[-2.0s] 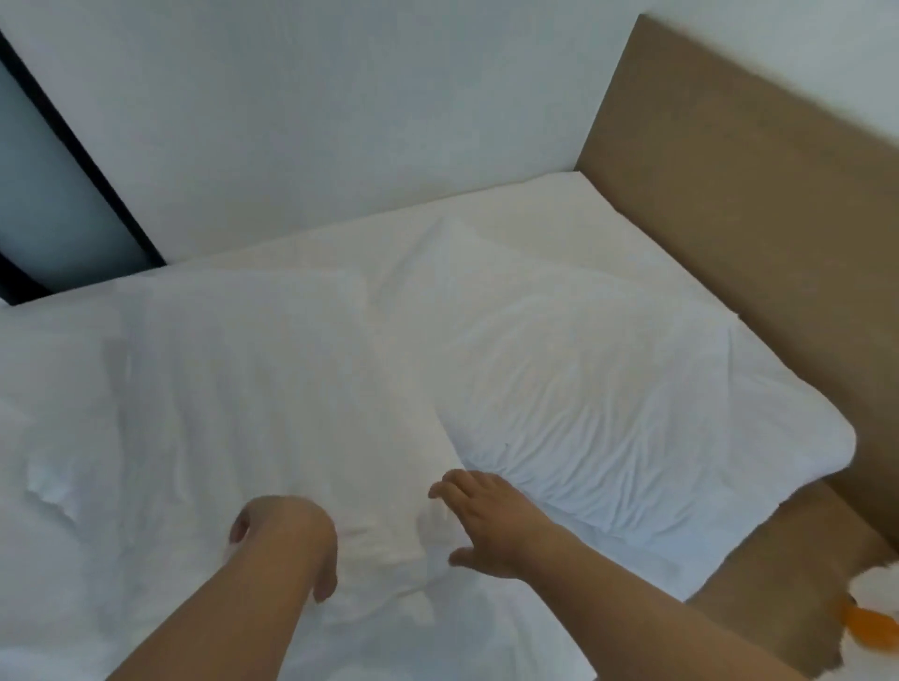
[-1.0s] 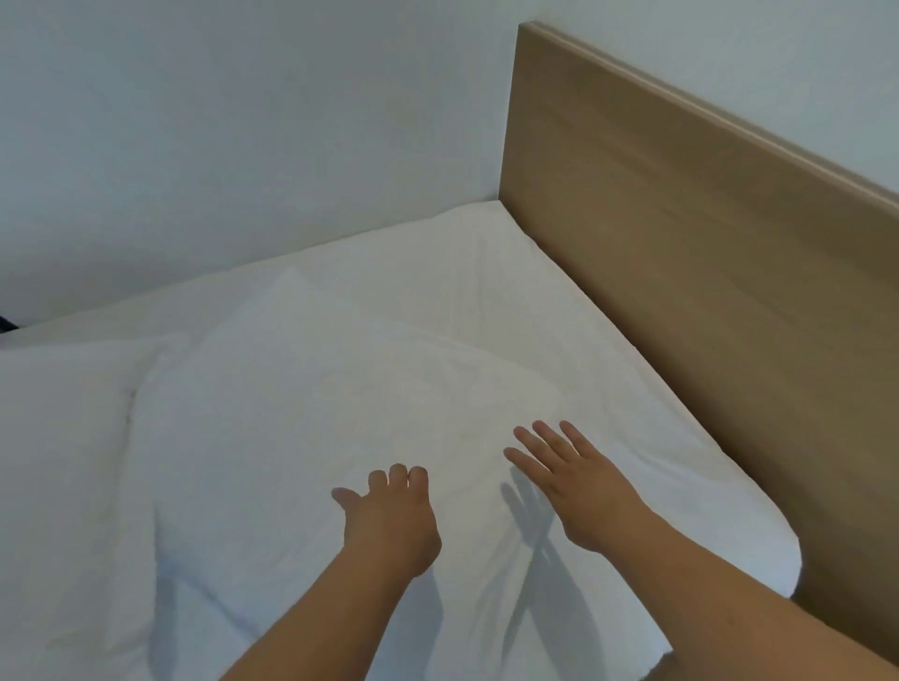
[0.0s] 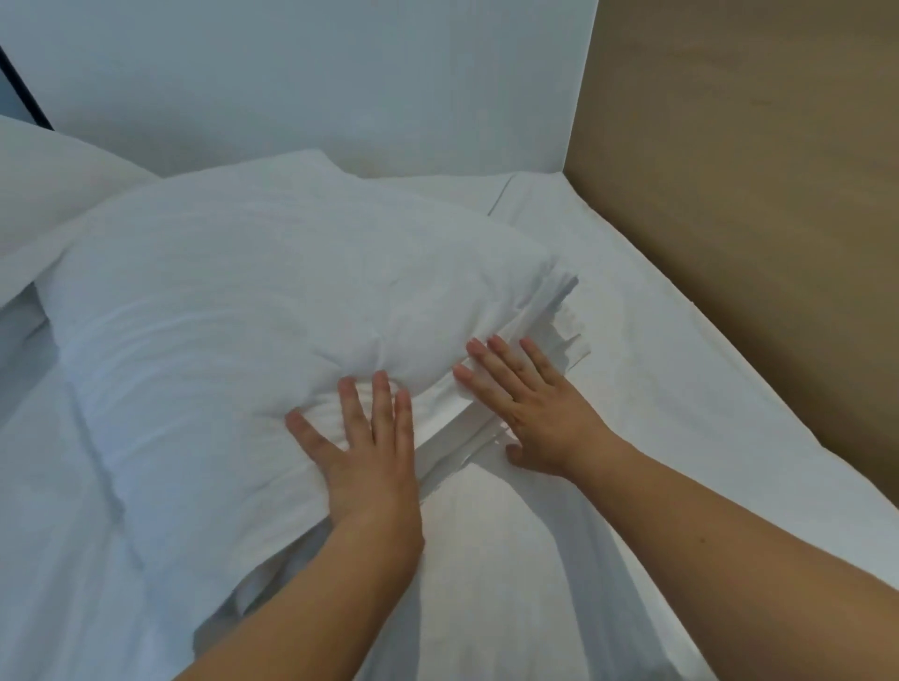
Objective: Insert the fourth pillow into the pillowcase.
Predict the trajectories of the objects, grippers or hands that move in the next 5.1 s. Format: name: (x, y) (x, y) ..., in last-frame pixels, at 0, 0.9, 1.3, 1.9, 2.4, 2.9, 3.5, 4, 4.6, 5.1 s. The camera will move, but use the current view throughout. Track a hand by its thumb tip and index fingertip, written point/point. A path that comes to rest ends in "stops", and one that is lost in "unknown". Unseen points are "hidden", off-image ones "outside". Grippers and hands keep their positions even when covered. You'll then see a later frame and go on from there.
white pillow: (288, 337) (285, 328) (277, 326) (274, 326) (338, 149) outside outside (577, 311) (637, 312) (625, 332)
left hand: (421, 501)/(395, 384) (385, 409)/(365, 339) (377, 387)/(361, 343) (378, 390)/(382, 389) outside unknown
right hand: (512, 443)/(465, 362) (437, 337)/(423, 301) (433, 347)/(419, 316) (427, 356)/(426, 347) outside unknown

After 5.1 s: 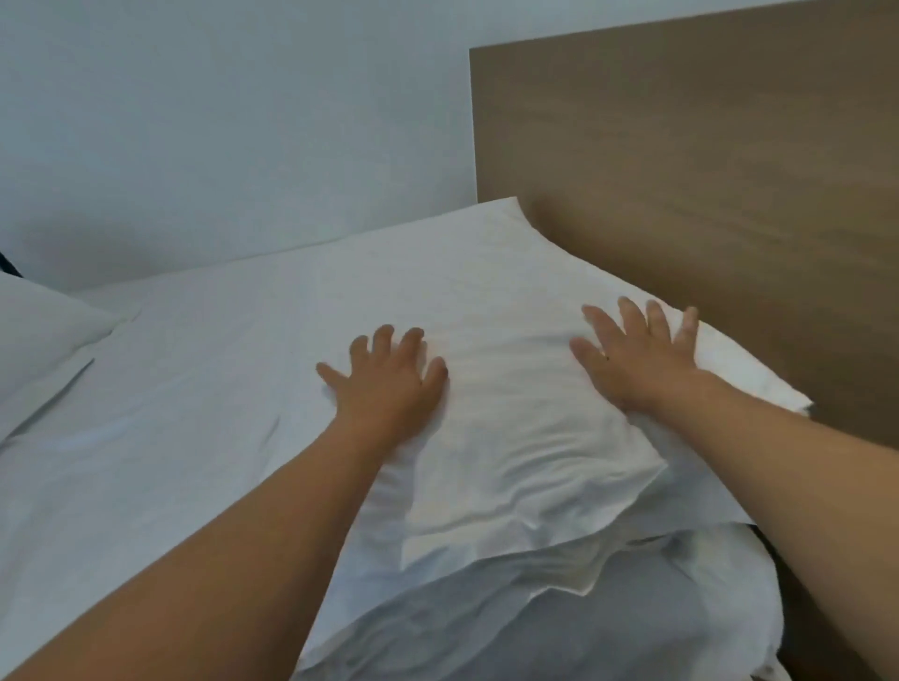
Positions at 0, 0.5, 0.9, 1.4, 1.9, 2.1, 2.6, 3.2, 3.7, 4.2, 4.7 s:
white pillow: (39, 330) (39, 330) (39, 330) (39, 330) (39, 330) (39, 330) (39, 330) (39, 330) outside outside outside
left hand: (435, 360)/(419, 337) (455, 397)/(425, 364) (347, 349)/(333, 316) (291, 318)/(271, 300) (71, 59)/(89, 43) outside outside outside outside outside unknown
right hand: (577, 336)/(585, 307) (583, 380)/(593, 348) (441, 336)/(442, 289) (366, 289)/(369, 260) (185, 68)/(218, 51) (74, 38)/(117, 21) outside outside outside outside unknown

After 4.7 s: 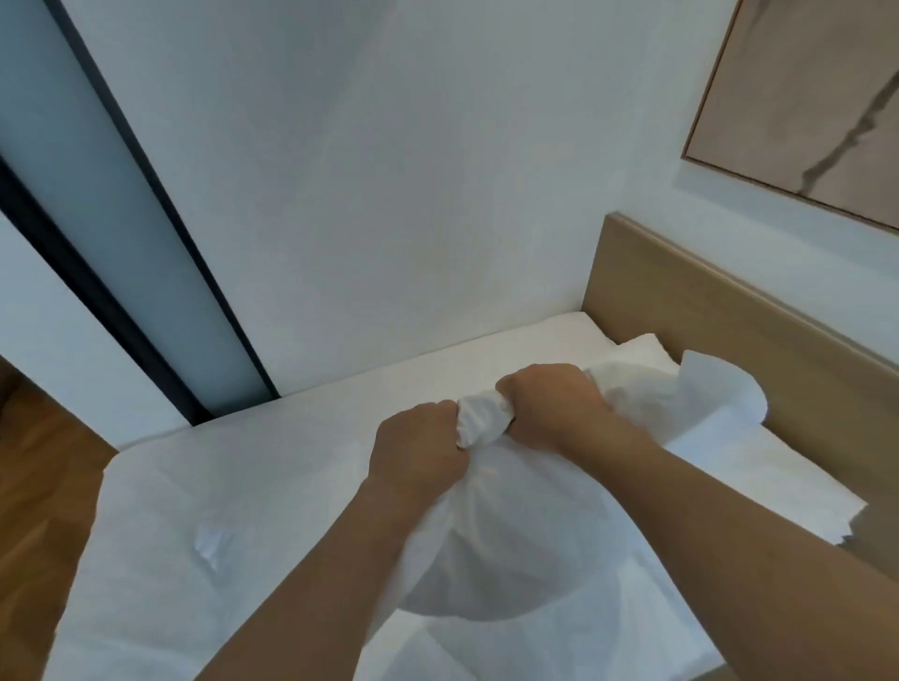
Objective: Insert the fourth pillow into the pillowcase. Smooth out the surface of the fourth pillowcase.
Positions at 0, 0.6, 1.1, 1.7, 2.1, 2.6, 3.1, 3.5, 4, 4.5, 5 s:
white pillow: (527, 506) (668, 468) (733, 352) (724, 441) (696, 442) (618, 407) stops
left hand: (449, 439)/(455, 424) (662, 396)/(668, 383) (805, 266)/(820, 250) (778, 501)/(770, 483) (778, 540)/(763, 513) (739, 473)/(726, 454) (581, 503)/(570, 471) (511, 522)/(501, 485) (397, 554)/(390, 510) (353, 624)/(347, 587) (350, 676)/(339, 641)
right hand: (506, 413)/(511, 406) (731, 393)/(750, 390) (864, 266)/(852, 258) (812, 495)/(795, 479) (797, 519)/(780, 488) (774, 452)/(765, 434) (633, 479)/(618, 446) (582, 496)/(567, 461) (477, 546)/(470, 505) (411, 629)/(407, 592) outside/(400, 652)

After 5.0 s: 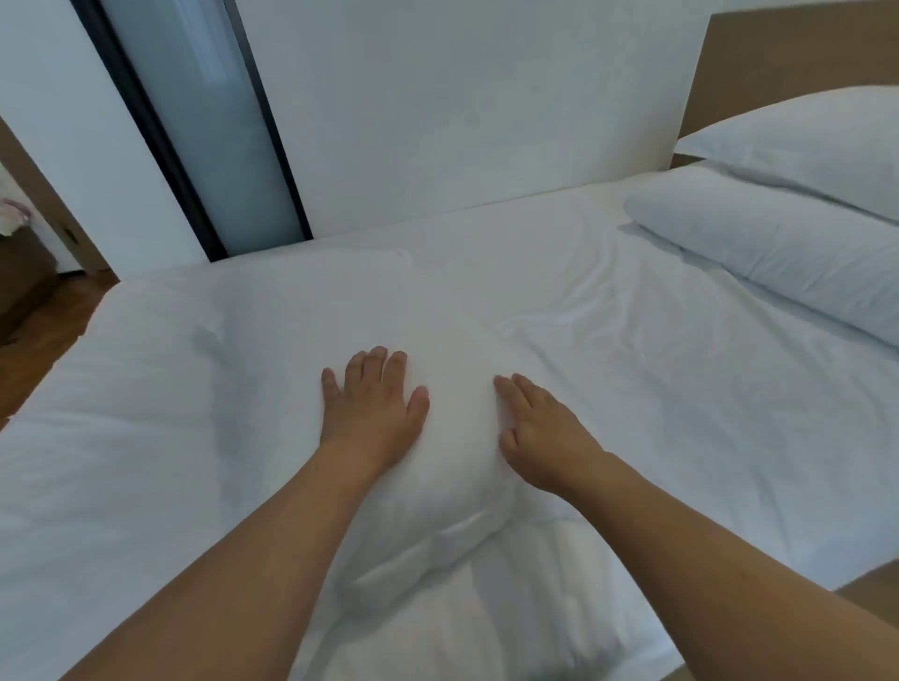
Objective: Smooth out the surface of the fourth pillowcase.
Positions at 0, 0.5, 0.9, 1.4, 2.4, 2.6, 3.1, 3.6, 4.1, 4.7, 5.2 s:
white pillow: (365, 400) (393, 401) (402, 386) (393, 378) outside outside outside outside outside outside outside
left hand: (419, 383)/(398, 347) (411, 550)/(383, 430) (414, 518)/(389, 424) (392, 513)/(391, 467) unknown
right hand: (507, 423)/(500, 370) (497, 504)/(478, 423) (477, 471)/(475, 425) (471, 464)/(477, 443) unknown

